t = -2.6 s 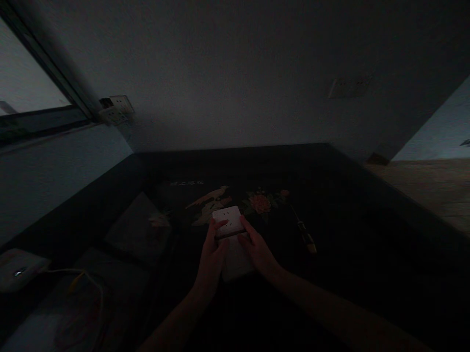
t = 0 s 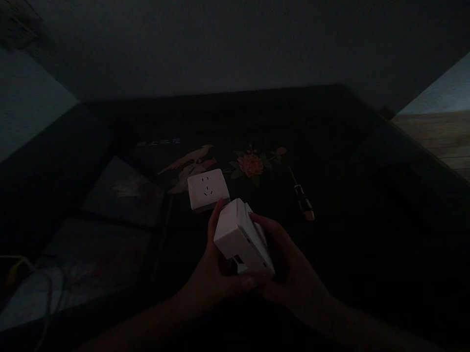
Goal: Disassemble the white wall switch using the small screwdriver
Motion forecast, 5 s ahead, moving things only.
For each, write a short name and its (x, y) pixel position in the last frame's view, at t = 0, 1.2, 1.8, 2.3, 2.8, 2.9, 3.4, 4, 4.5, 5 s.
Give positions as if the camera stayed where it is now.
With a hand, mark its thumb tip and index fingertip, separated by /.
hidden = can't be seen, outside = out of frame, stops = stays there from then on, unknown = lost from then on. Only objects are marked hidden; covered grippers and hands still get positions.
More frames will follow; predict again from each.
white wall switch body: (243, 238) (235, 250) (230, 254) (239, 256) (242, 255) (242, 254) (235, 247) stops
left hand: (251, 281)/(217, 200) (242, 274)/(231, 210) (244, 277)/(233, 216) (256, 284)/(240, 224) (260, 282)/(243, 226) (260, 282)/(242, 227) (255, 269)/(240, 224) (249, 265)/(237, 215) (249, 269)/(240, 223) (252, 266)/(242, 224)
right hand: (245, 278)/(250, 219) (237, 303)/(246, 227) (242, 308)/(243, 227) (260, 273)/(236, 232) (267, 276)/(233, 235) (267, 278)/(231, 236) (252, 267)/(229, 230) (252, 263)/(232, 223) (253, 269)/(232, 225) (256, 266)/(229, 227)

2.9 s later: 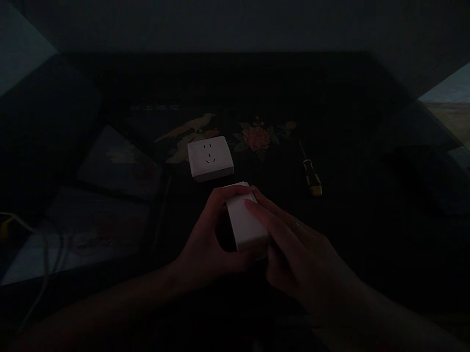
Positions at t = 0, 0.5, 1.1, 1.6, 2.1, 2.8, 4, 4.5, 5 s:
white wall switch body: (247, 221) (240, 213) (238, 216) (237, 217) (240, 215) (236, 213) (229, 210) (233, 201) (231, 200)
white square switch frame: hidden hidden hidden hidden hidden hidden (243, 205) (250, 197) (249, 199)
left hand: (265, 248)/(249, 194) (261, 235)/(246, 191) (255, 232)/(243, 181) (254, 235)/(247, 189) (257, 234)/(249, 190) (258, 225)/(244, 190) (229, 199)/(229, 173) (251, 224)/(226, 156) (253, 223)/(222, 153)
right hand: (272, 245)/(238, 200) (257, 234)/(234, 195) (257, 230)/(238, 188) (258, 236)/(238, 190) (261, 234)/(235, 192) (247, 227)/(233, 187) (237, 240)/(235, 178) (242, 232)/(243, 168) (254, 234)/(242, 176)

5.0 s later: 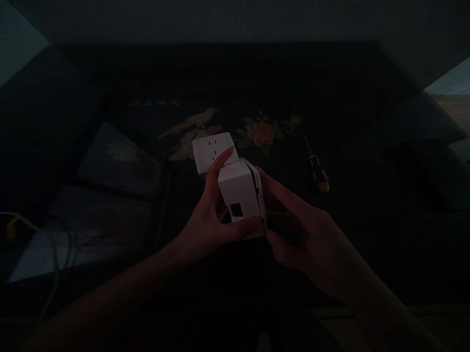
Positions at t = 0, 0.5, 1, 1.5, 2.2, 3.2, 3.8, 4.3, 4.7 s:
white wall switch body: (241, 198) (243, 195) (244, 199) (234, 191) (244, 205) (260, 210) (249, 212) stops
white square switch frame: (261, 197) (261, 192) (271, 182) (275, 179) (279, 170) stops
white switch rocker cover: hidden hidden hidden (252, 183) (264, 204) (270, 211) (256, 211) stops
white switch rocker cover: hidden hidden hidden (240, 185) (249, 193) (248, 211) (236, 212) (239, 215) hidden
left hand: (265, 220)/(230, 150) (265, 222)/(234, 152) (264, 222)/(237, 156) (218, 187)/(239, 177) (250, 229)/(235, 162) (250, 237)/(253, 176) (244, 220)/(253, 184) (247, 221)/(261, 195) (251, 223)/(260, 189)
right hand: (265, 231)/(252, 173) (263, 228)/(254, 162) (279, 209)/(269, 159) (290, 172)/(285, 160) (278, 185)/(270, 170) (272, 233)/(258, 184) (257, 236)/(250, 188) (356, 164)/(352, 174) (311, 170)/(312, 152)

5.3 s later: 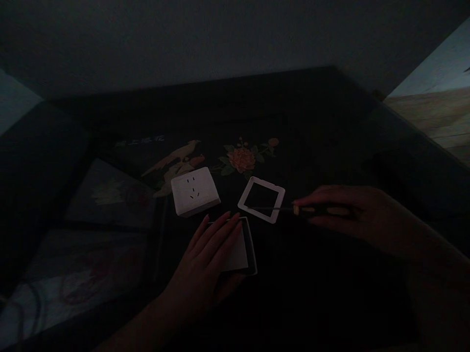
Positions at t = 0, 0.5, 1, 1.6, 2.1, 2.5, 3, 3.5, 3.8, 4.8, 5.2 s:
white wall switch body: (235, 246) (235, 247) (233, 246) (232, 248) (233, 249) (227, 250) (227, 250) (228, 251) (234, 256) (234, 246) (235, 254)
white switch rocker cover: (238, 249) (238, 248) (236, 251) (234, 253) (231, 256) (196, 248) (186, 249) (185, 247) stops
white switch rocker cover: hidden hidden hidden hidden hidden (215, 254) (215, 254) (213, 255) (232, 268) (236, 252) (242, 254)
black and yellow screwdriver: (312, 209) (305, 233) (300, 251) (289, 243) (289, 248) (285, 243) (288, 244) (271, 309) (280, 256) (280, 254) (285, 247)
left hand: (236, 266)/(242, 228) (238, 266)/(243, 227) (237, 264)/(243, 227) (237, 259)/(243, 225) (238, 260)/(240, 224) (214, 268)/(211, 220) (187, 255)/(195, 227) (203, 241)/(216, 224) (202, 250)/(215, 234) (227, 283)/(216, 227) (224, 279)/(220, 242)
right hand: (306, 215)/(292, 202) (300, 240)/(284, 234) (302, 243)/(281, 237) (289, 237)/(273, 232) (286, 240)/(273, 239) (284, 237)/(268, 228) (286, 238)/(274, 226) (265, 314)/(252, 303) (274, 251)/(264, 248) (280, 246)/(270, 252) (279, 244)/(266, 232)

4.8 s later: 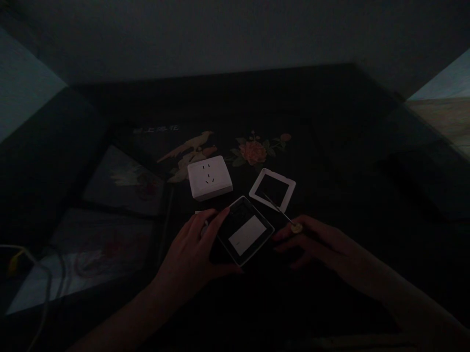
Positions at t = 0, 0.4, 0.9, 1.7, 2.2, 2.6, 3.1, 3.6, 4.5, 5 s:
white wall switch body: (244, 231) (246, 236) stops
white switch rocker cover: (247, 235) (255, 234) (257, 236) (257, 239) (257, 240) (211, 224) (181, 230) (201, 228) (195, 217) (195, 217)
black and yellow screwdriver: (299, 229) (299, 225) (326, 233) (313, 226) (303, 236) (315, 223) (311, 219) (310, 215) (334, 186) (327, 210)
left hand: (236, 264)/(230, 211) (236, 257)/(234, 223) (250, 246)/(262, 218) (252, 247)/(265, 217) (257, 251)/(264, 218) (216, 233)/(220, 206) (184, 240)/(191, 217) (203, 238)/(215, 213) (239, 259)/(240, 217) (238, 266)/(234, 209)
right hand: (292, 231)/(280, 237) (290, 230)/(276, 219) (332, 238)/(313, 230) (308, 228)/(299, 229) (303, 236)/(293, 231) (310, 224)/(300, 220) (308, 224)/(296, 213) (309, 224)/(299, 208) (342, 178)/(372, 151) (326, 202)/(355, 186)

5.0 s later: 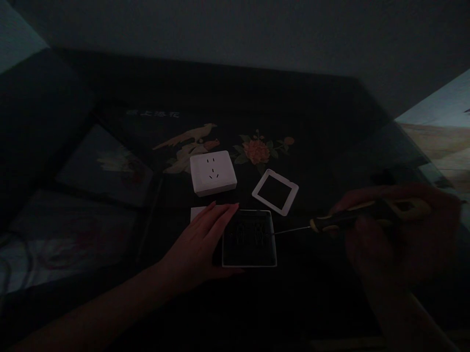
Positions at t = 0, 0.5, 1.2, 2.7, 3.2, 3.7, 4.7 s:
black and yellow screwdriver: (345, 219) (332, 215) (303, 205) (311, 238) (308, 215) (308, 213) (308, 211)

